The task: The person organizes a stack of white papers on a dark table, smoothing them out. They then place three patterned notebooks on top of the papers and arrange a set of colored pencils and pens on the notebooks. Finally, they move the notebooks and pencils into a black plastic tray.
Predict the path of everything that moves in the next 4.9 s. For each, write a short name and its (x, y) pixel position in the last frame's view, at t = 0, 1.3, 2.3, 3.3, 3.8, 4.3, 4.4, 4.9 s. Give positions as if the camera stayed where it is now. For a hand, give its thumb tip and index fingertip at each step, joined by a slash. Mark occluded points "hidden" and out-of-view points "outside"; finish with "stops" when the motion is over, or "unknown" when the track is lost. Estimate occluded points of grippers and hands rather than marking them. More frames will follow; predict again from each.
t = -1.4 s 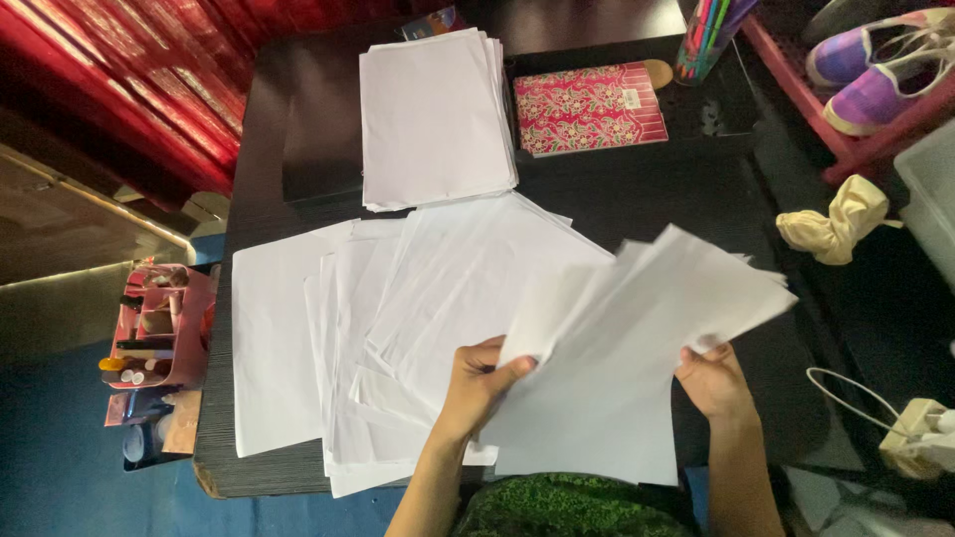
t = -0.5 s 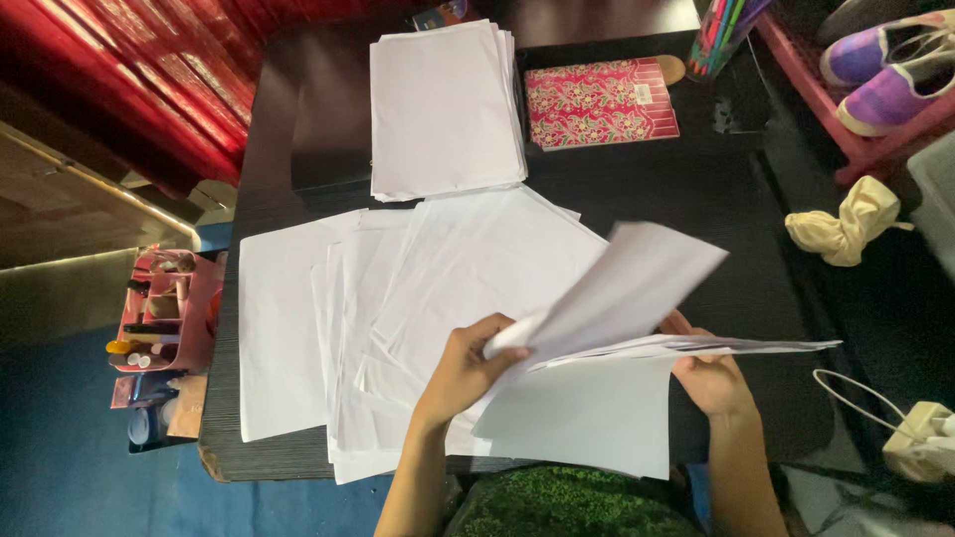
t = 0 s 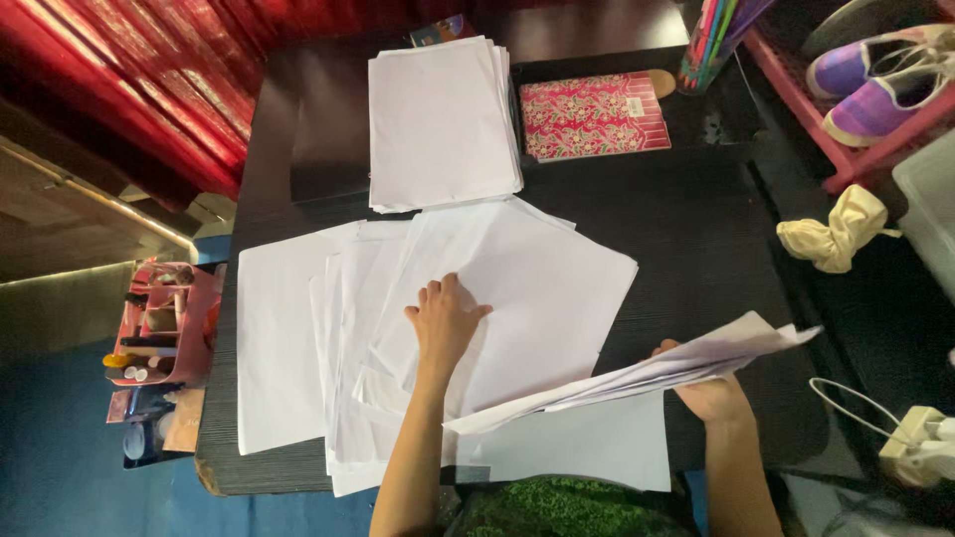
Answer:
sheaf of white papers: (627, 391) (654, 401) (620, 382) (665, 270) (656, 283) (667, 293) (663, 291) (600, 221)
left hand: (485, 310)/(454, 276) (473, 315)/(455, 319) (439, 282)/(414, 265) (547, 336)/(540, 317) (554, 320)/(528, 288) (546, 337)/(536, 316) (542, 332)/(530, 312) (502, 319)/(507, 332)
right hand: (710, 361)/(689, 361) (736, 373)/(700, 369) (704, 353)/(688, 364) (739, 285)/(780, 224) (728, 287)/(752, 241) (671, 314)/(675, 299) (667, 310)/(672, 295) (619, 321)/(626, 311)

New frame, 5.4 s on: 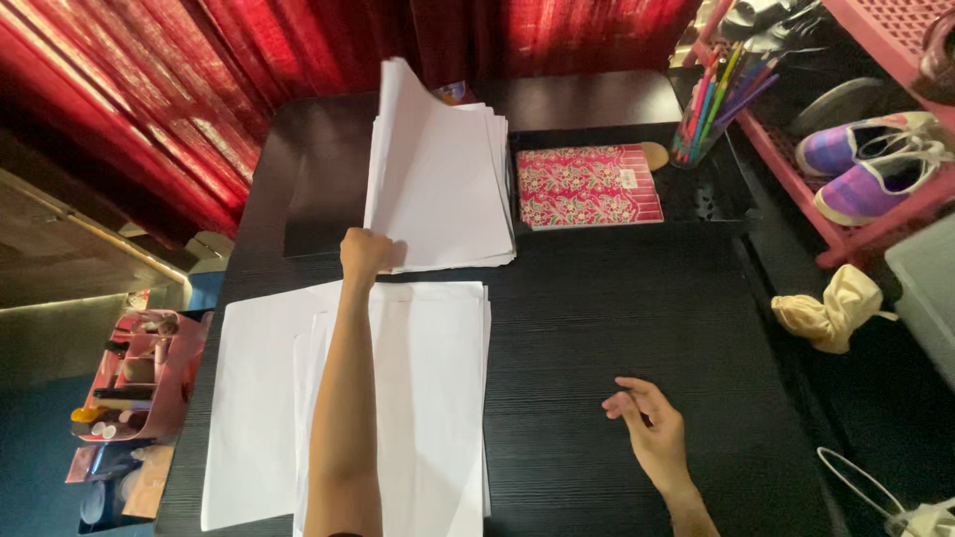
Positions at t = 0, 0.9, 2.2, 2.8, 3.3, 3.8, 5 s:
sheaf of white papers: (391, 410) (441, 412) (603, 391) (563, 392) (604, 416) (575, 426) (579, 428)
left hand: (386, 243)/(385, 249) (466, 387)/(411, 359) (378, 395)/(357, 389) (444, 418)/(467, 414) (390, 408)/(363, 401) (483, 495)/(448, 485) (417, 412)/(365, 384)
right hand: (620, 395)/(616, 382) (592, 411)/(596, 396) (674, 413)/(675, 386) (620, 417)/(611, 382) (672, 430)/(675, 411) (652, 433)/(641, 411) (654, 437)/(655, 420)

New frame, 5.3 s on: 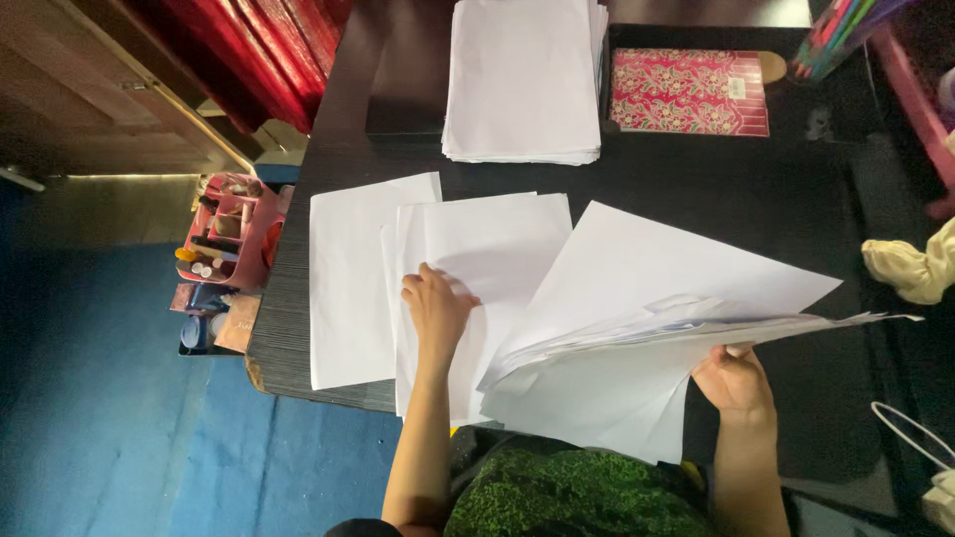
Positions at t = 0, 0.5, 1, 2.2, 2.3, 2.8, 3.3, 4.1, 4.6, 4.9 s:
sheaf of white papers: (634, 351) (638, 349) (673, 351) (707, 390) (718, 406) (636, 338) (646, 349) (695, 298) (650, 314) (684, 277)
left hand: (475, 302)/(437, 275) (474, 300)/(428, 270) (565, 366)/(566, 352) (561, 383)/(572, 375) (514, 372)/(558, 358) (443, 302)/(403, 289) (529, 350)/(518, 317) (374, 284)/(358, 280) (534, 413)/(520, 338) (555, 357)/(545, 314)
right hand: (718, 352)/(717, 334) (720, 351)/(722, 333) (732, 352)/(714, 340) (726, 360)/(705, 342) (733, 364)/(706, 346) (712, 356)/(708, 336) (725, 344)/(703, 331) (780, 327)/(792, 293) (738, 309)/(722, 282) (778, 290)/(794, 231)

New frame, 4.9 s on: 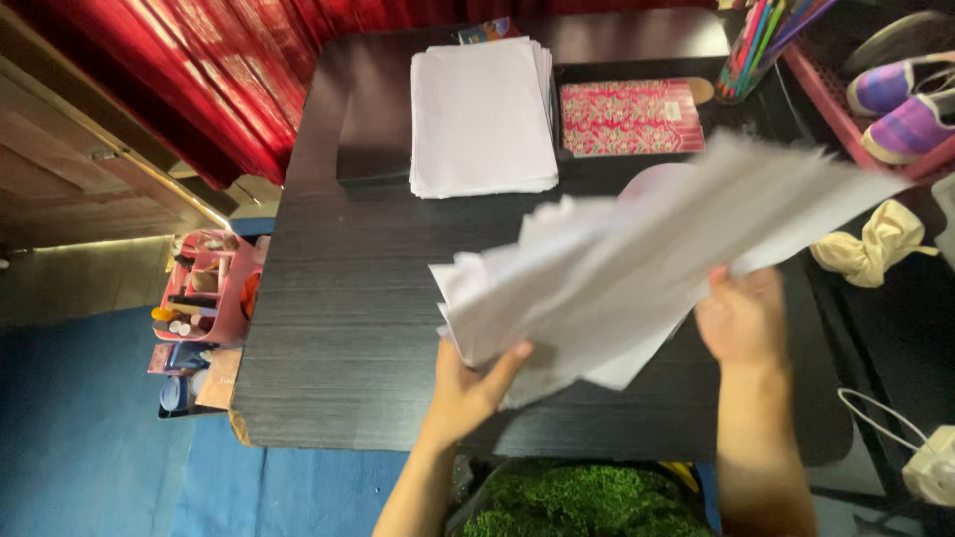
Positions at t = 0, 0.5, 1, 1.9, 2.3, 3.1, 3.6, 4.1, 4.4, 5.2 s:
sheaf of white papers: (634, 268) (674, 265) (666, 252) (608, 239) (622, 293) (475, 99) (477, 118) hidden hidden hidden
thick stack of white papers: (482, 119) (482, 119) (482, 119) (482, 119) (482, 119) (482, 119) (507, 100) (496, 238) (501, 328) (553, 319)
left hand: (527, 353)/(514, 315) (540, 314)/(507, 252) (540, 337)/(494, 249) (534, 336)/(530, 334) (539, 350)/(522, 313) (443, 146)/(427, 135) (442, 167)/(432, 179) (444, 319)/(447, 313) (426, 359)/(436, 366) (456, 349)/(457, 348)
right hand: (717, 273)/(724, 222) (726, 273)/(747, 223) (745, 242)/(743, 213) (698, 261)/(693, 300) (682, 283)/(680, 299) (629, 321)/(619, 315) (622, 318)/(616, 312) (637, 293)/(611, 286) (579, 321)/(564, 322) (636, 334)/(644, 323)

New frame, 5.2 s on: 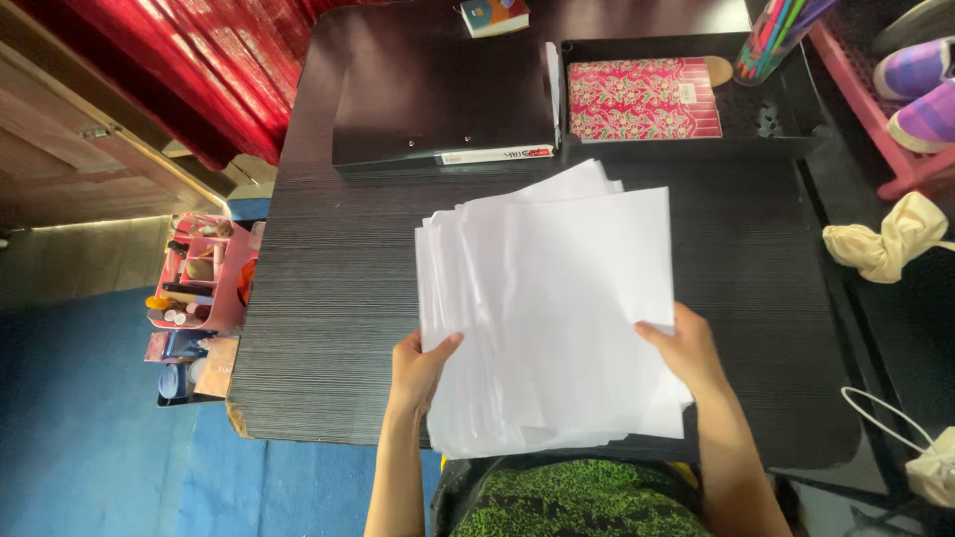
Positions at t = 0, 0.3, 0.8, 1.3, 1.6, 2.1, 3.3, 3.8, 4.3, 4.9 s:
thick stack of white papers: (549, 313) (555, 312) (560, 301) (582, 302) (558, 306) (549, 310) (540, 321) (541, 319) (532, 330) (541, 320)
left hand: (450, 338)/(452, 337) (443, 329)/(444, 331) (394, 298)/(373, 279) (481, 321)/(453, 270) (428, 293)/(403, 251) (463, 312)/(447, 280) (437, 291)/(426, 260) (501, 257)/(503, 219) (669, 323)/(653, 284) (659, 83)/(627, 67)
right hand: (637, 326)/(646, 314) (663, 328)/(668, 325) (736, 323)/(749, 320) (613, 336)/(637, 282) (587, 367)/(605, 309) (588, 364)/(618, 303) (568, 379)/(582, 320) (699, 323)/(719, 313) (738, 303)/(779, 275) (747, 293)/(764, 265)

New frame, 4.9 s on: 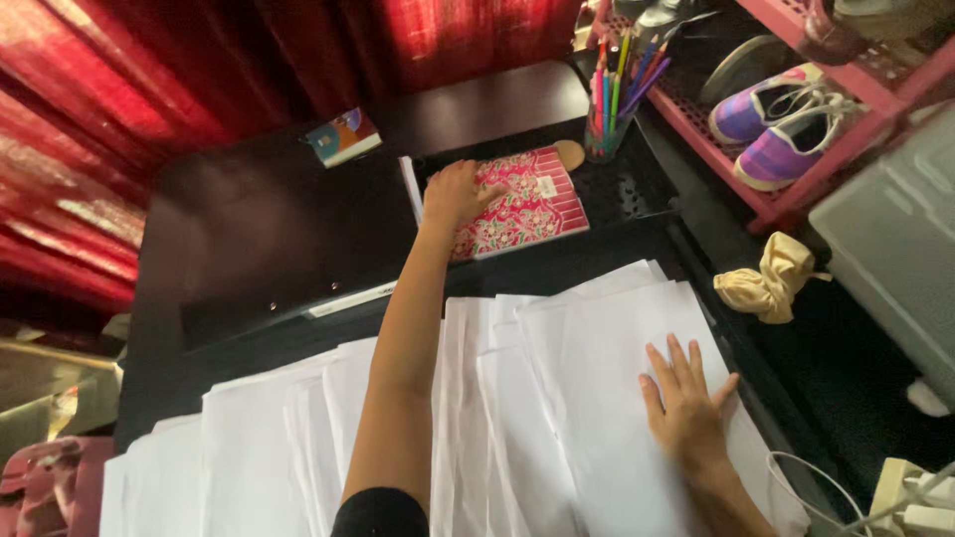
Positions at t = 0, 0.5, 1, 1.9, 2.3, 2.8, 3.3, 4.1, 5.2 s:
pink floral notebook: (510, 204) (514, 200) (408, 208) (355, 484) (254, 448) (438, 394) (438, 405) stops
brown patterned notebook: hidden hidden hidden (427, 515) (368, 506) stops
bunch of colored pencils and pens: (618, 92) (618, 92) (618, 92) (618, 92) (618, 92) (618, 92) (618, 92) (618, 92) (642, 46)
left hand: (507, 191)/(476, 178) (499, 194)/(459, 183) (370, 265)/(352, 256) (312, 530)/(295, 535) (222, 502)/(214, 498) (402, 438)/(357, 411) (402, 442)/(371, 407) (350, 298)/(332, 269) (345, 300)/(323, 271)
right hand: (642, 384)/(650, 350) (641, 379)/(648, 347) (615, 386)/(624, 345) (611, 433)/(610, 431) (625, 432)/(636, 395) (620, 388)/(639, 357) (541, 274)/(548, 239) (586, 114)/(661, 71) (612, 7)/outside

